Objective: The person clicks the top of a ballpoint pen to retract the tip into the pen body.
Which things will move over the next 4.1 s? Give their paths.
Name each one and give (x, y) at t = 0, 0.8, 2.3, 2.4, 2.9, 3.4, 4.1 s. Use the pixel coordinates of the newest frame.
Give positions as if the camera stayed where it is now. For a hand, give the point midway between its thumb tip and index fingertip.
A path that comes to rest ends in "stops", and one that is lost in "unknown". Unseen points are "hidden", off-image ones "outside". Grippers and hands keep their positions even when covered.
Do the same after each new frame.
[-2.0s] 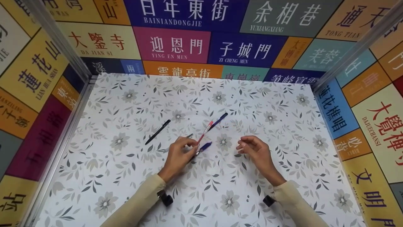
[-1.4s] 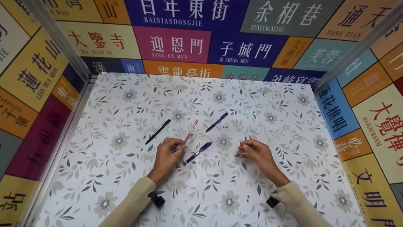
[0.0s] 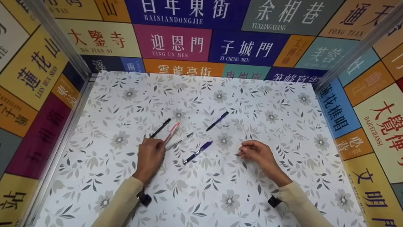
left hand: (168, 142) (166, 141) (186, 133) (188, 132) (199, 129) (206, 126) (211, 123)
right hand: (246, 144) (247, 144) (250, 141) (250, 141) (252, 142) stops

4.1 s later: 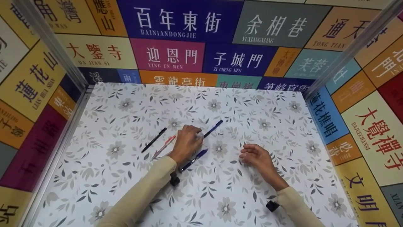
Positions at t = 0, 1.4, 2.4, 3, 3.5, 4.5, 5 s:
blue pen with black top: (212, 129) (213, 129) (214, 128) (214, 130) (213, 131) (220, 135) (224, 136)
left hand: (205, 132) (211, 130) (215, 129) (213, 130) (211, 132) (216, 140) (221, 143)
right hand: (248, 148) (258, 146) (259, 146) (259, 146) (257, 147) (249, 146) (246, 144)

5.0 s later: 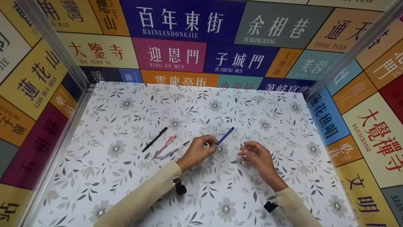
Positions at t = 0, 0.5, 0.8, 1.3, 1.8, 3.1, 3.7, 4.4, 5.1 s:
blue pen with black top: (225, 136) (227, 140) (229, 142) (234, 148) (233, 149) (235, 147) stops
left hand: (221, 143) (225, 147) (227, 149) (231, 154) stops
right hand: (247, 144) (245, 143) (244, 142) (239, 141) stops

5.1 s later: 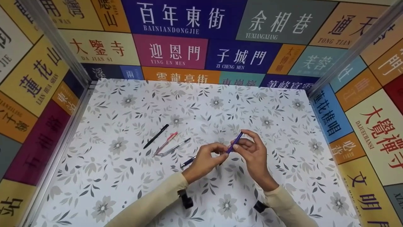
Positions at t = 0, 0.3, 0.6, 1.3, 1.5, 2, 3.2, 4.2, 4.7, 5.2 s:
blue pen with black top: (235, 143) (236, 142) (235, 141) (223, 138) (219, 138) (211, 138) (191, 143) (193, 148) (194, 151) (194, 151)
left hand: (233, 150) (234, 150) (232, 149) (220, 146) (215, 146) (208, 145) (188, 149) (188, 150) (190, 144) (193, 140)
right hand: (241, 135) (243, 135) (243, 134) (240, 141) (237, 147) (240, 148) (240, 149) (240, 149) (240, 148) (237, 146)

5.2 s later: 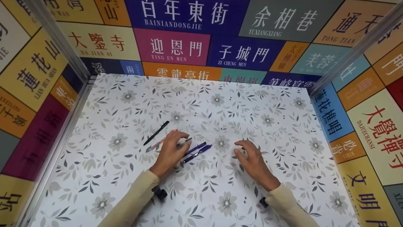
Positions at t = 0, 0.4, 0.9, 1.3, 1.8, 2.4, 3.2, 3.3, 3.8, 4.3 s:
left hand: (194, 137) (198, 132) (202, 123) (203, 119) (204, 119) (208, 117) (206, 117) stops
right hand: (238, 144) (237, 140) (237, 132) (237, 125) (238, 123) (235, 120) stops

